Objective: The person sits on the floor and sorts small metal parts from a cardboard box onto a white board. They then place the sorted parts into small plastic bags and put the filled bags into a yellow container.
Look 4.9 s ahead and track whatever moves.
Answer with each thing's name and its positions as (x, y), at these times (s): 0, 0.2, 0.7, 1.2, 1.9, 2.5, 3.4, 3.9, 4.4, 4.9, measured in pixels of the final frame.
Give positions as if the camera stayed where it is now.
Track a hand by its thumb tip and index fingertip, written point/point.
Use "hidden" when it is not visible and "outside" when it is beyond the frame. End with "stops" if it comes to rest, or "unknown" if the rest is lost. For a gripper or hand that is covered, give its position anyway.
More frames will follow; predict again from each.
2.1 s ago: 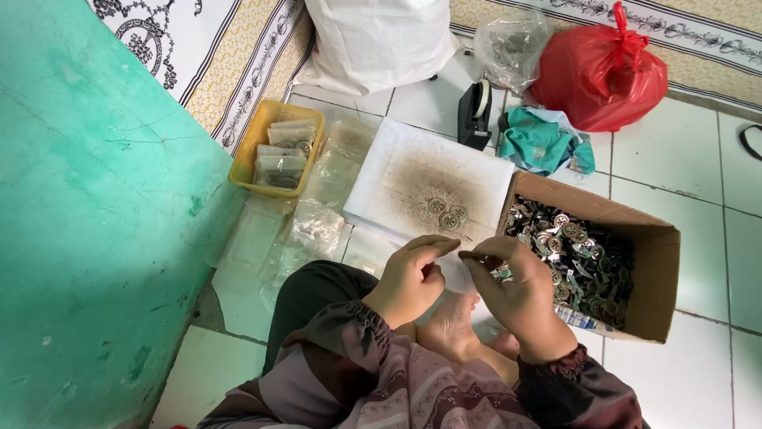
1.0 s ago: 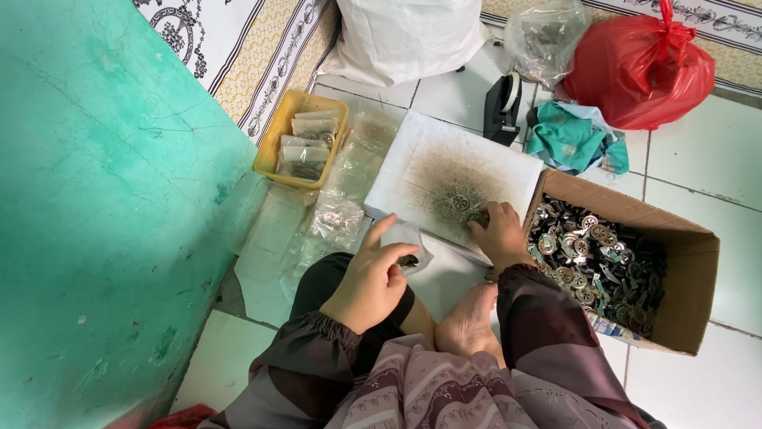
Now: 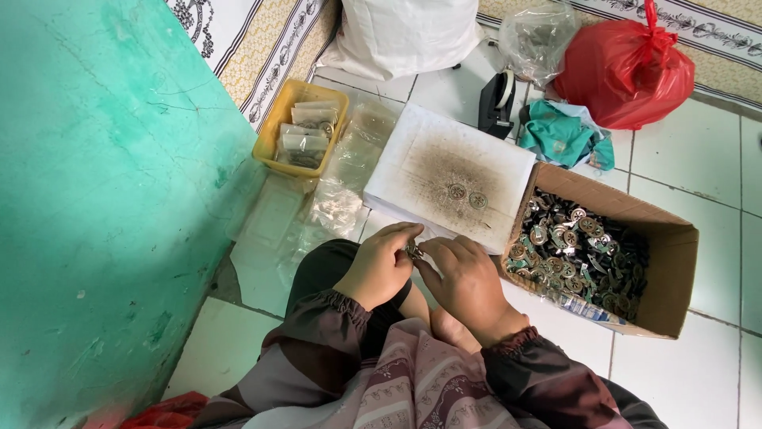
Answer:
small clear plastic bag: (413, 253) (422, 261) (422, 261) (425, 240) (411, 240) (418, 264) (477, 302) (528, 343) (494, 263) (491, 198)
left hand: (401, 251)/(423, 223) (406, 255)/(431, 231) (405, 257)/(433, 228) (407, 248)/(432, 220) (397, 243)/(409, 229) (402, 254)/(418, 230) (461, 299)/(481, 273) (495, 354)/(480, 346) (494, 235)/(491, 233) (472, 203)/(472, 205)
right hand: (418, 258)/(420, 246) (456, 244)/(459, 236) (478, 205)/(484, 193) (466, 199)/(469, 191) (454, 206)/(465, 193) (416, 258)/(424, 246) (501, 335)/(507, 330) (519, 376)/(544, 312) (525, 242)/(536, 241) (505, 228)/(508, 224)

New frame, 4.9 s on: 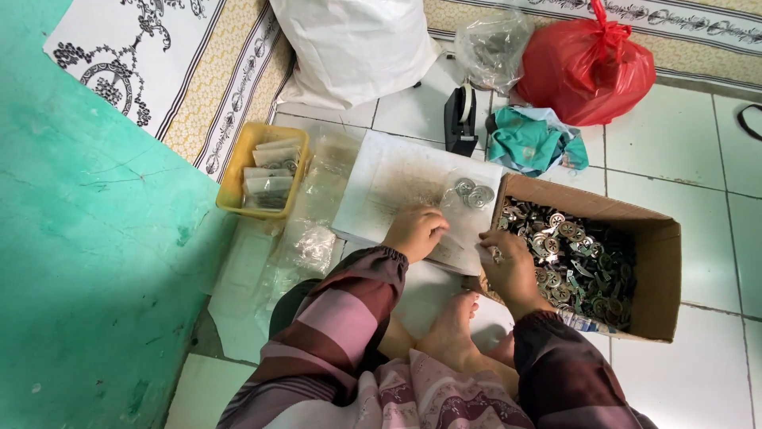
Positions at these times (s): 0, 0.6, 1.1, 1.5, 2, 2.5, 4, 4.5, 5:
small clear plastic bag: (462, 219) (458, 236) (461, 229) (459, 230) (460, 229) (459, 229) (458, 238) stops
left hand: (444, 226)/(444, 228) (438, 266)/(445, 250) (439, 246)/(439, 246) (436, 246)/(438, 220) (429, 255)/(439, 237) (437, 261)/(434, 258) (437, 263)/(431, 266) (436, 263)/(433, 264) (439, 260)/(440, 255)
right hand: (480, 248)/(482, 244) (472, 276)/(466, 258) (471, 263)/(477, 259) (476, 255)/(485, 245) (467, 268)/(480, 266) (461, 277)/(471, 266) (466, 270)/(476, 265) (462, 274)/(464, 269) (464, 270)/(466, 264)

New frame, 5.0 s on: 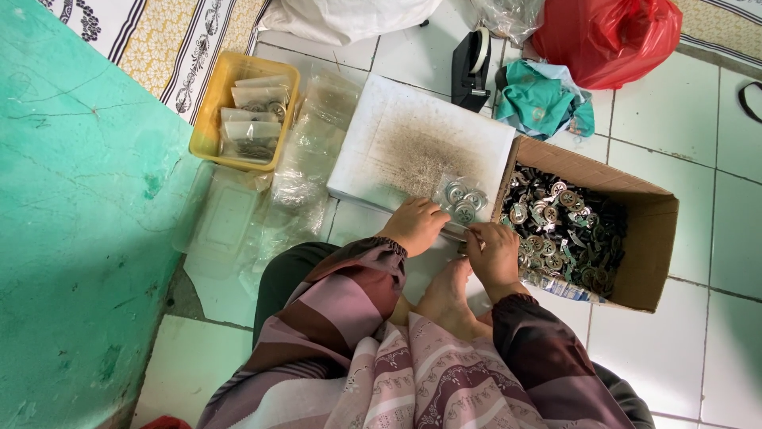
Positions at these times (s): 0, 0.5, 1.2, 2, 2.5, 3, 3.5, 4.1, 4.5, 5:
small clear plastic bag: (461, 205) (462, 207) (463, 206) (459, 211) (450, 263) (449, 260) (455, 200) stops
left hand: (442, 223)/(444, 218) (440, 213)/(440, 215) (440, 223)/(435, 223) (446, 221)/(441, 221) (444, 254)/(437, 253) (442, 245)/(438, 244) (437, 208)/(429, 214) (444, 200)/(429, 211) (428, 207)/(436, 212) (429, 208)/(436, 212)
right hand: (468, 234)/(470, 228) (470, 229)/(478, 220) (461, 237)/(469, 223) (468, 232)/(469, 228) (466, 260)/(467, 260) (465, 256)/(466, 251) (461, 217)/(466, 212) (500, 111)/(501, 109) (483, 73)/(492, 89) (485, 76)/(485, 85)

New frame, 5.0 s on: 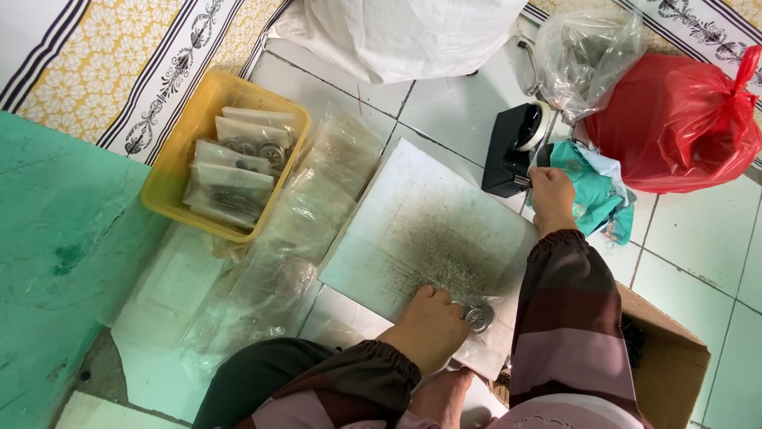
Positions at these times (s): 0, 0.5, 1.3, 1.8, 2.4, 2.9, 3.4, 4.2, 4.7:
small clear plastic bag: (480, 328) (478, 334) (478, 338) (474, 322) (477, 319) (483, 315) (487, 315) (476, 323) (460, 352)
strip of clear tape: (531, 167) (522, 202) (543, 237) (510, 374) (483, 340) (487, 332) hidden hidden hidden
left hand: (443, 334)/(451, 339) (442, 344)/(448, 347) (453, 331)/(441, 347) (443, 327)/(439, 335) (443, 330)/(442, 338) (444, 328)/(445, 333) (468, 334)/(476, 288) (439, 354)/(441, 343) (454, 358)/(438, 354)
right hand: (536, 168)/(534, 179) (517, 197)/(518, 205) (534, 233)/(535, 230) (495, 363)/(496, 357) (465, 344)/(468, 341) (466, 339)/(496, 337) (466, 338)/(498, 339) (478, 374)/(508, 367) (471, 356)/(474, 355)

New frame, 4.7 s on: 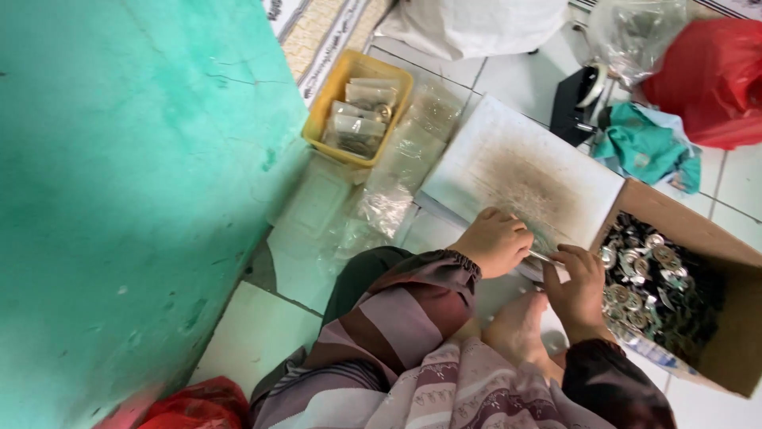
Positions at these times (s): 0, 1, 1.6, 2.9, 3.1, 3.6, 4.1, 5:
small clear plastic bag: (535, 262) (355, 125) stops
left hand: (532, 246)/(517, 248) (327, 118)/(303, 106) (420, 270)/(425, 263) (515, 345)/(521, 324) (520, 347)/(521, 325) (609, 301)/(618, 289) (635, 286)/(625, 285) (620, 274)/(613, 273)
right hand: (545, 261)/(548, 257) (402, 134)/(419, 110) (426, 271)/(421, 263) (575, 354)/(568, 348) (573, 348)/(569, 348) (649, 289)/(649, 273) (651, 293)/(677, 282) (603, 286)/(596, 285)

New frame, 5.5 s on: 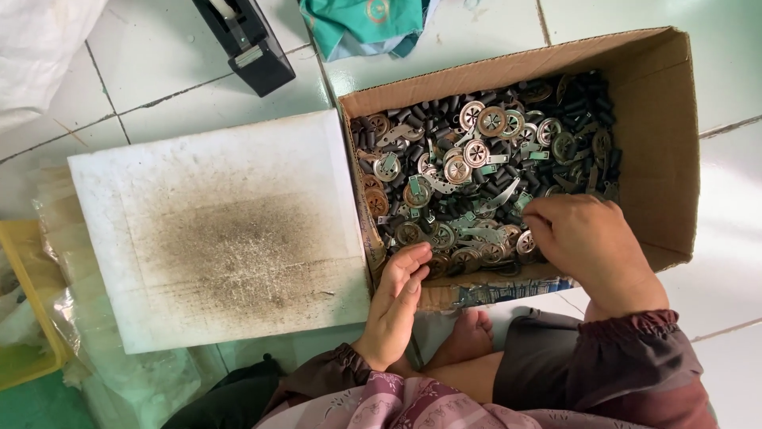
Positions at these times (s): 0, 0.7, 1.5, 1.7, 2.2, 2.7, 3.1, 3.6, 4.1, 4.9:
left hand: (414, 280)/(425, 247) (409, 282)/(422, 249) (409, 281)/(425, 252) (411, 283)/(425, 253) (410, 283)/(424, 253) (408, 281)/(422, 250) (406, 282)/(420, 249) (404, 284)/(412, 243) (407, 282)/(414, 243) (399, 276)/(406, 236)
right hand: (537, 215)/(532, 224) (537, 232)/(535, 209) (552, 194)/(537, 168) (516, 225)/(528, 240) (519, 204)/(504, 196) (543, 190)/(522, 164) (498, 216)/(478, 201) (448, 246)/(423, 230) (441, 247)/(418, 238) (453, 222)/(444, 199)

